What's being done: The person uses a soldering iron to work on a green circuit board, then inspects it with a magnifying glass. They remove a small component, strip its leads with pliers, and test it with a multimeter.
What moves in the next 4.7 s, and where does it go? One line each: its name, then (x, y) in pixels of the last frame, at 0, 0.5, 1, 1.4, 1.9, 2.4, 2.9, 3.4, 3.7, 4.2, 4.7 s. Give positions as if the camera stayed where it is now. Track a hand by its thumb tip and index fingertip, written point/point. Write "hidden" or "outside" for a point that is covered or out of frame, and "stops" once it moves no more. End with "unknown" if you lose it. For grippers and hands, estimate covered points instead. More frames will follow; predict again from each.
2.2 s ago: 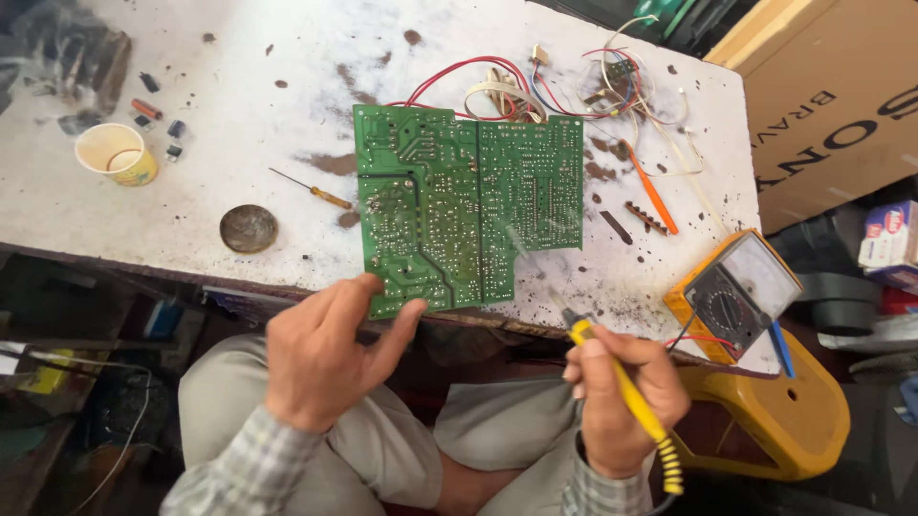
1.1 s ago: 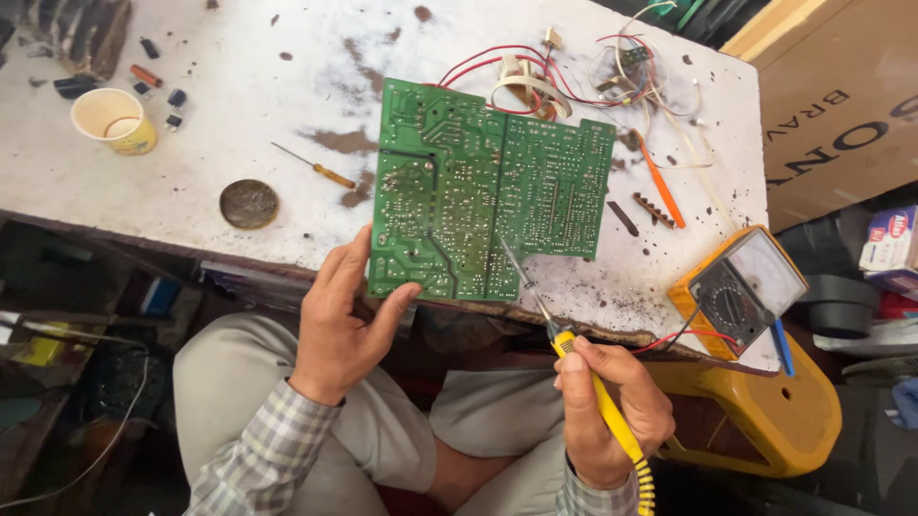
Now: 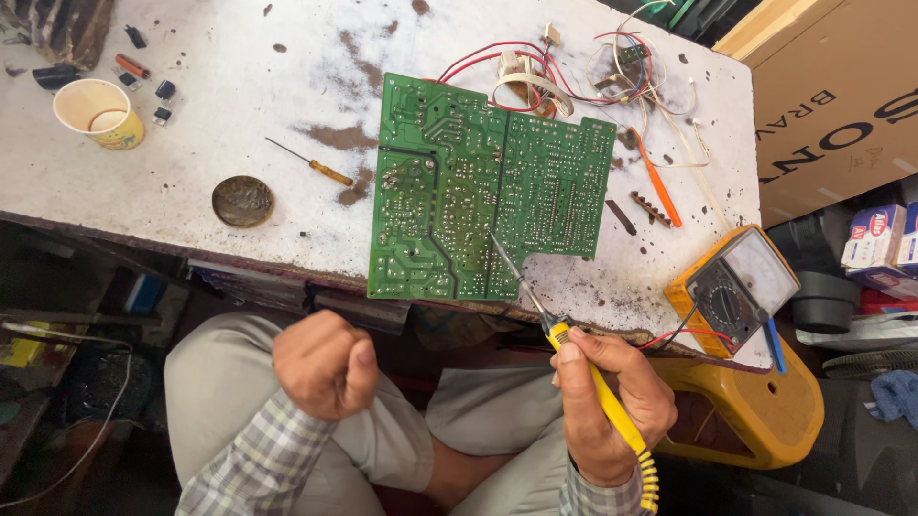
yellow soldering iron: (564, 341) (579, 356) (666, 509) outside (688, 488) outside outside outside (765, 503) (756, 450) (739, 370)
black magnifying glass: hidden hidden hidden hidden hidden hidden (439, 406) (479, 446) (451, 387) (476, 403) (520, 362)
wooden tool drawer: hidden hidden (372, 311) (385, 321) (400, 333) (400, 333) (400, 333) (400, 333) (393, 327) hidden hidden
left hand: (377, 333)/(365, 342) (407, 352)/(408, 307) (422, 338)/(415, 319) (409, 410)/(407, 390) (403, 375)/(402, 369) (411, 291)/(388, 268) (461, 401)/(435, 394) (508, 473)/(499, 455) (486, 391)/(475, 380) (503, 414)/(489, 411) (522, 394)/(525, 373)
right hand: (572, 346)/(579, 333) (590, 365)/(596, 354) outside outside (719, 514)/(712, 502) outside outside outside outside/(786, 506) (779, 443)/(769, 471) (772, 374)/(750, 359)

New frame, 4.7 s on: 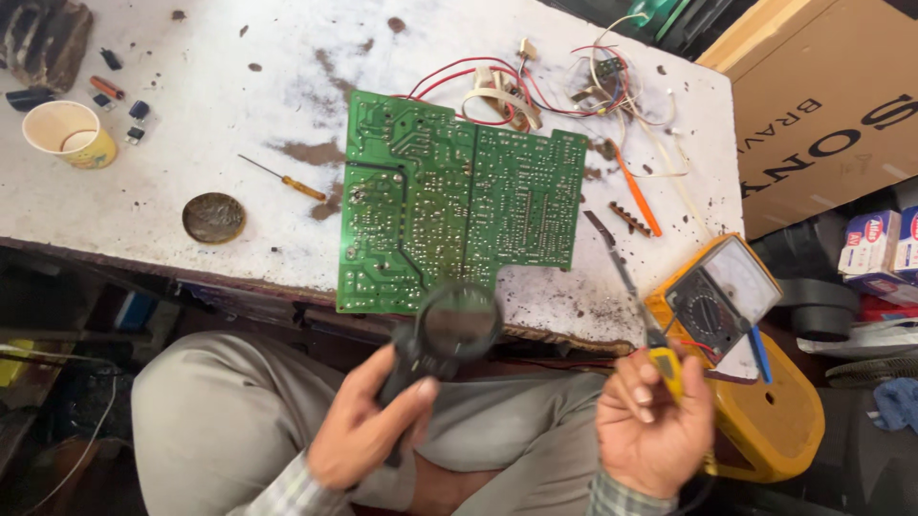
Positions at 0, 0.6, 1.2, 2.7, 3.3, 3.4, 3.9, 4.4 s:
yellow soldering iron: (664, 364) (532, 275) (504, 264) (491, 260) stops
black magnifying glass: (427, 358) (414, 248) (416, 252) (410, 250) (417, 248) stops
left hand: (425, 393)/(435, 370) (426, 268)/(429, 246) (426, 273)/(430, 248) (419, 272)/(421, 243) (424, 270)/(427, 241) stops
right hand: (699, 368)/(675, 352) (541, 286)/(545, 269) (512, 274)/(516, 256) (499, 268)/(502, 251) stops

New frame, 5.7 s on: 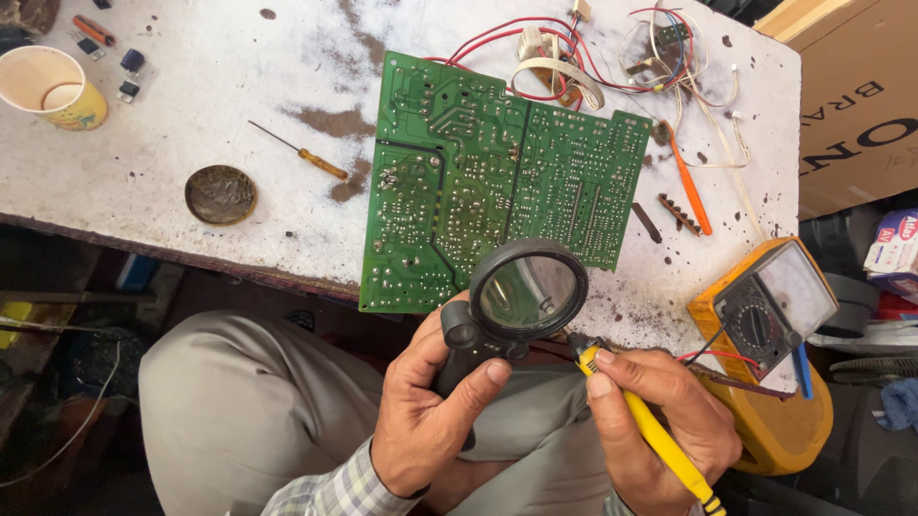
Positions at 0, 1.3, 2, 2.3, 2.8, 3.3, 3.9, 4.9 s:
yellow soldering iron: (592, 363) (593, 353) (590, 359) (588, 359) (587, 359) (584, 358) (581, 354) (572, 356)
right hand: (603, 374)/(611, 355) (604, 364)/(612, 346) (602, 370)/(610, 351) (599, 371)/(607, 352) (597, 373)/(606, 354) (595, 374)/(601, 352) (590, 368)/(600, 347) (579, 367)/(589, 348)

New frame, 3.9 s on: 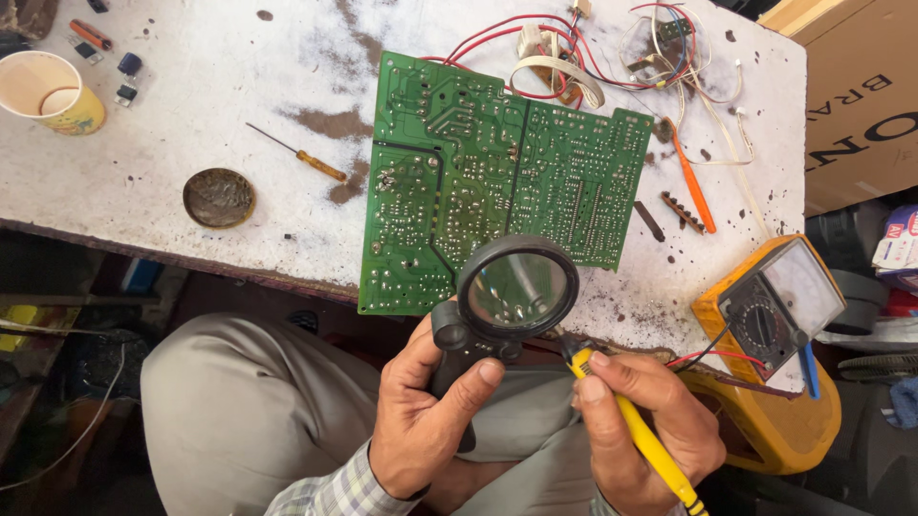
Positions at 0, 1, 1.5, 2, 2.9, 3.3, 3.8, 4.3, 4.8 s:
yellow soldering iron: (585, 364) (576, 366) (589, 372) (591, 380) (586, 377) (570, 382) stops
left hand: (498, 370)/(501, 333) (491, 371)/(494, 337) (497, 378)/(500, 342) (507, 379)/(509, 341) (511, 380)/(515, 345) (495, 384)/(499, 351) stops
right hand: (595, 378)/(604, 356) (583, 377)/(593, 358) (599, 386)/(608, 364) (598, 393)/(606, 372) (593, 392)/(603, 371) (575, 396)/(585, 376) stops

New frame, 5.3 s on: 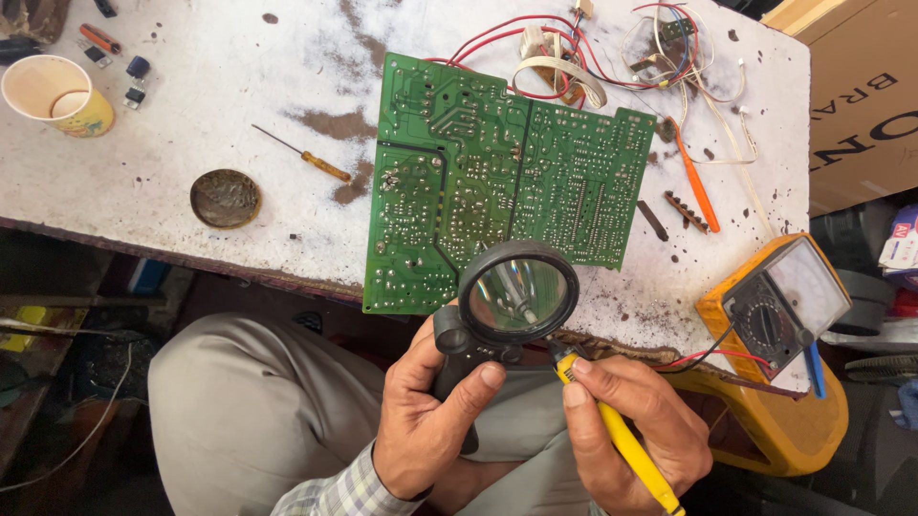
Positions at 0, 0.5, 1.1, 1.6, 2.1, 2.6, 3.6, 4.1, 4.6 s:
yellow soldering iron: (572, 370) (574, 373) (579, 371) (579, 377) (595, 384) (689, 420) (734, 493) outside hidden
black magnifying glass: (480, 338) (482, 338) (486, 339) (484, 344) (489, 348) (506, 362) (550, 455) outside hidden
left hand: (500, 373)/(504, 339) (501, 371)/(505, 337) (504, 373)/(507, 339) (500, 378)/(503, 341) (505, 384)/(506, 343) (523, 398)/(524, 356) (569, 495)/(570, 454) outside outside
right hand: (580, 383)/(589, 362) (582, 386)/(591, 367) (588, 385)/(596, 364) (586, 387)/(595, 369) (603, 396)/(613, 376) (723, 433)/(702, 418) (766, 502)/(745, 478) outside unknown

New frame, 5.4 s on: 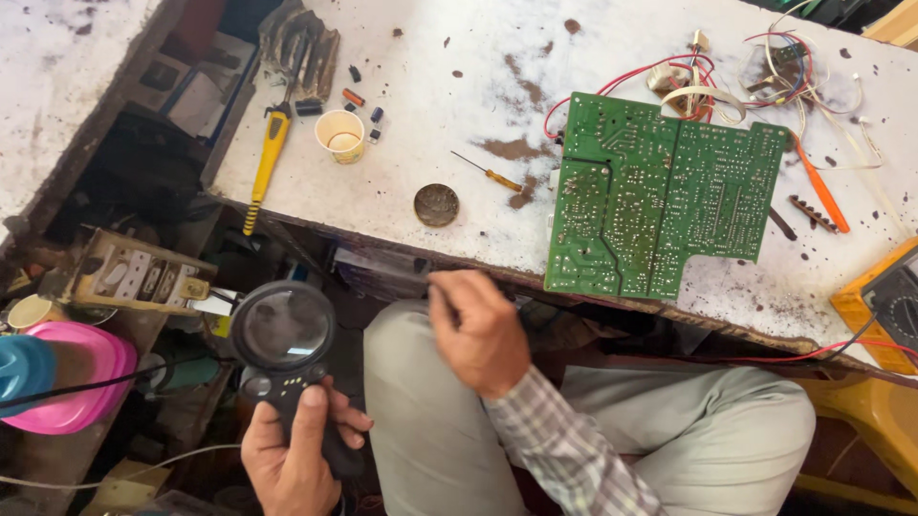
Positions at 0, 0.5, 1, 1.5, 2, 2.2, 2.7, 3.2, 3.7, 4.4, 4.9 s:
black magnifying glass: (291, 376) (379, 288) (459, 102) (550, 90) (543, 99) stops
orange toothbrush: (819, 185) (819, 185) (819, 185) (819, 185) (819, 185) (819, 185) (809, 174) (711, 241) (679, 280) (671, 283) (824, 199)
tiny black electronic component: (485, 232) hidden hidden hidden (858, 354) (862, 358) hidden hidden hidden hidden hidden
left hand: (308, 389)/(320, 381) (458, 313)/(445, 305) (536, 138)/(505, 114) (669, 100)/(646, 74) (888, 358)/(898, 336) (845, 368)/(854, 358) (755, 363)/(762, 358) (798, 353)/(806, 340) (752, 337)/(759, 333) (778, 349)/(786, 344) (785, 374)/(790, 367)
right hand: (430, 289)/(430, 272) (545, 246)/(553, 244) (610, 371)/(600, 353) (842, 371)/(832, 362) (878, 359)/(877, 329) (874, 362)/(876, 338) outside (911, 257)/(913, 247) (875, 279)/(880, 297) (901, 293)/(903, 312) outside

